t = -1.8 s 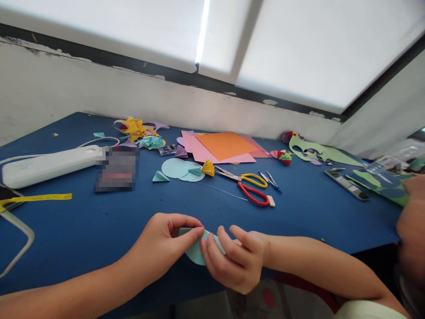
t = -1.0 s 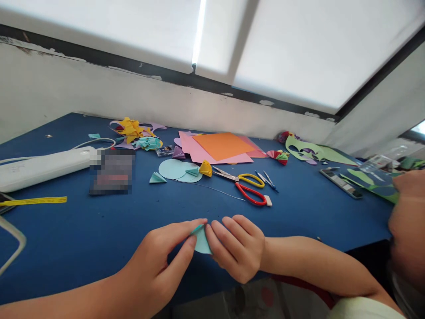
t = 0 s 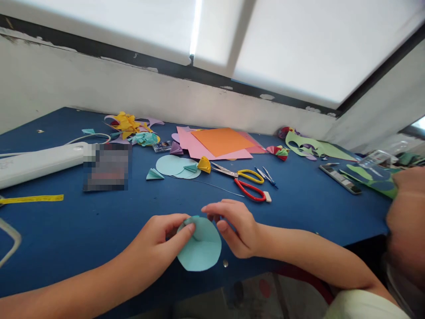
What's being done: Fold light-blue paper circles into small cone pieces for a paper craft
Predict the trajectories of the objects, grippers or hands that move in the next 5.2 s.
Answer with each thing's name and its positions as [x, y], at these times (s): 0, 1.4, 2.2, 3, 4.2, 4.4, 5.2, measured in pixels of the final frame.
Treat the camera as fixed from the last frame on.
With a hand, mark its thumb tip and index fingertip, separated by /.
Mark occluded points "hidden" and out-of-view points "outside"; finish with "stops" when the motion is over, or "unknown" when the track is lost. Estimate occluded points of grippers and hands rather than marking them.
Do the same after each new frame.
light-blue paper circle: [199, 244] [193, 244] [187, 245] [195, 244] [196, 241] [197, 241] [195, 237]
left hand: [200, 227]/[200, 240] [196, 233]/[203, 234] [198, 241]/[207, 239] [195, 228]/[192, 243] [195, 238]/[199, 250] [196, 236]/[195, 253] [203, 236]/[213, 242]
right hand: [219, 225]/[205, 212] [205, 246]/[202, 241] [203, 239]/[203, 232] [207, 261]/[207, 263] [199, 259]/[196, 267] [197, 259]/[197, 269] [201, 243]/[206, 223]

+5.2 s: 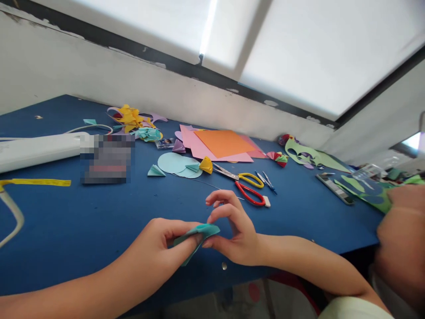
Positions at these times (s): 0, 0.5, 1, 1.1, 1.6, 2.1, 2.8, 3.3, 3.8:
light-blue paper circle: [198, 237] [197, 235] [197, 234] [198, 234] [197, 232] [199, 230] [203, 233] [202, 240] [200, 246]
left hand: [207, 236]/[216, 243] [204, 227]/[213, 228] [202, 222]/[215, 219] [203, 225]/[215, 220] [198, 215]/[206, 209] [194, 221]/[201, 210] [199, 222]/[212, 215] [204, 222]/[214, 224] [210, 236]/[209, 245]
right hand: [205, 244]/[210, 224] [213, 229]/[213, 223] [207, 226]/[209, 220] [206, 227]/[209, 221] [206, 241]/[211, 229] [200, 261]/[206, 222] [200, 249]/[201, 224] [207, 246]/[204, 236] [200, 265]/[204, 253]

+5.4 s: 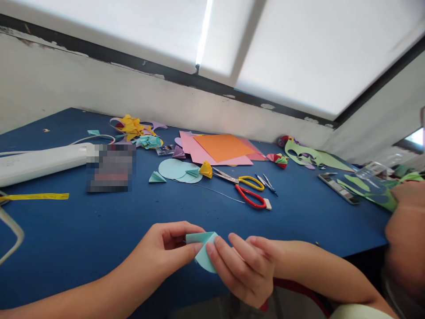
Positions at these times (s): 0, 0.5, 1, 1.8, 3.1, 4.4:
light-blue paper circle: [205, 248] [195, 241] [194, 245] [194, 249] [200, 242] [202, 261]
left hand: [209, 245]/[209, 241] [203, 234]/[204, 239] [207, 234]/[200, 252] [211, 242]/[203, 261] [190, 246]/[203, 229] [191, 246]/[188, 263]

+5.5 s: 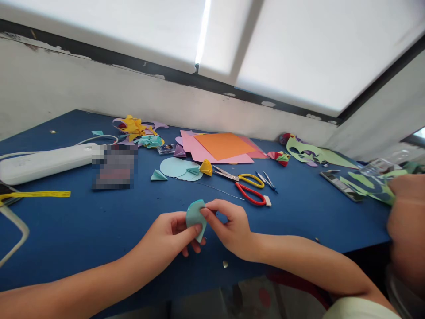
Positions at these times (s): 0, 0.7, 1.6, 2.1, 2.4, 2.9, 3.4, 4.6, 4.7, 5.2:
light-blue paper circle: [196, 219] [195, 209] [195, 208] [192, 213] [192, 214] [195, 207] [204, 218] [210, 212] [207, 211] [204, 213]
left hand: [210, 224]/[207, 233] [206, 218]/[206, 215] [203, 217]/[206, 213] [201, 217]/[203, 216] [200, 213]/[203, 214] [195, 216]/[199, 219] [187, 228]/[201, 215] [194, 218]/[204, 215] [193, 216]/[203, 214] [193, 214]/[200, 211]
right hand: [204, 212]/[202, 215] [204, 206]/[206, 195] [210, 215]/[198, 206] [207, 225]/[199, 218] [204, 227]/[199, 219] [207, 218]/[203, 213] [204, 222]/[200, 212] [206, 218]/[207, 201] [203, 218]/[204, 200] [202, 221]/[199, 215]

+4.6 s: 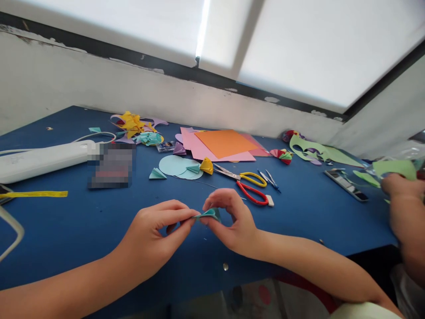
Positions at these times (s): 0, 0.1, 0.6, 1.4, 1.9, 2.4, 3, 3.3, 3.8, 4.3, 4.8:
light-blue paper circle: [210, 214] [207, 213] [203, 214] [201, 210] [201, 206] [196, 206] [202, 220] [204, 220] [203, 226] [202, 230] [204, 238]
left hand: [193, 221]/[204, 217] [192, 218]/[202, 216] [192, 216]/[199, 213] [193, 216]/[189, 199] [197, 218]/[193, 210] [192, 203]/[188, 202] [193, 219]/[202, 220] [195, 225]/[204, 220] [193, 223]/[203, 223] [194, 226]/[207, 225] [202, 228]/[205, 236]
right hand: [205, 220]/[206, 202] [203, 220]/[203, 202] [201, 223]/[198, 216] [199, 230]/[198, 208] [200, 226]/[200, 206] [204, 224]/[197, 228] [211, 222]/[206, 219] [208, 221]/[210, 216] [207, 222]/[209, 219] stops

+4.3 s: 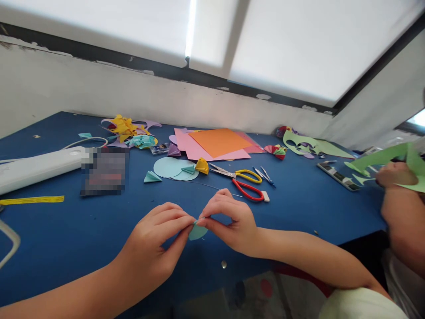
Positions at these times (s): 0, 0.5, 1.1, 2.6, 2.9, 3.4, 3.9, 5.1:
light-blue paper circle: [197, 230] [199, 238] [196, 228] [200, 228] [192, 210] [195, 212] [201, 224] [205, 241]
left hand: [189, 227]/[201, 225] [196, 229]/[200, 237] [195, 224]/[196, 233] [201, 221]/[196, 245] [195, 212]/[194, 212] [193, 220]/[190, 220] [192, 226]/[199, 229] [197, 235]/[193, 253]
right hand: [199, 224]/[201, 222] [201, 223]/[203, 221] [201, 212]/[197, 210] [205, 220]/[199, 206] [205, 243]/[198, 251] [209, 229]/[202, 228] [209, 218]/[205, 219] [205, 223]/[198, 226]

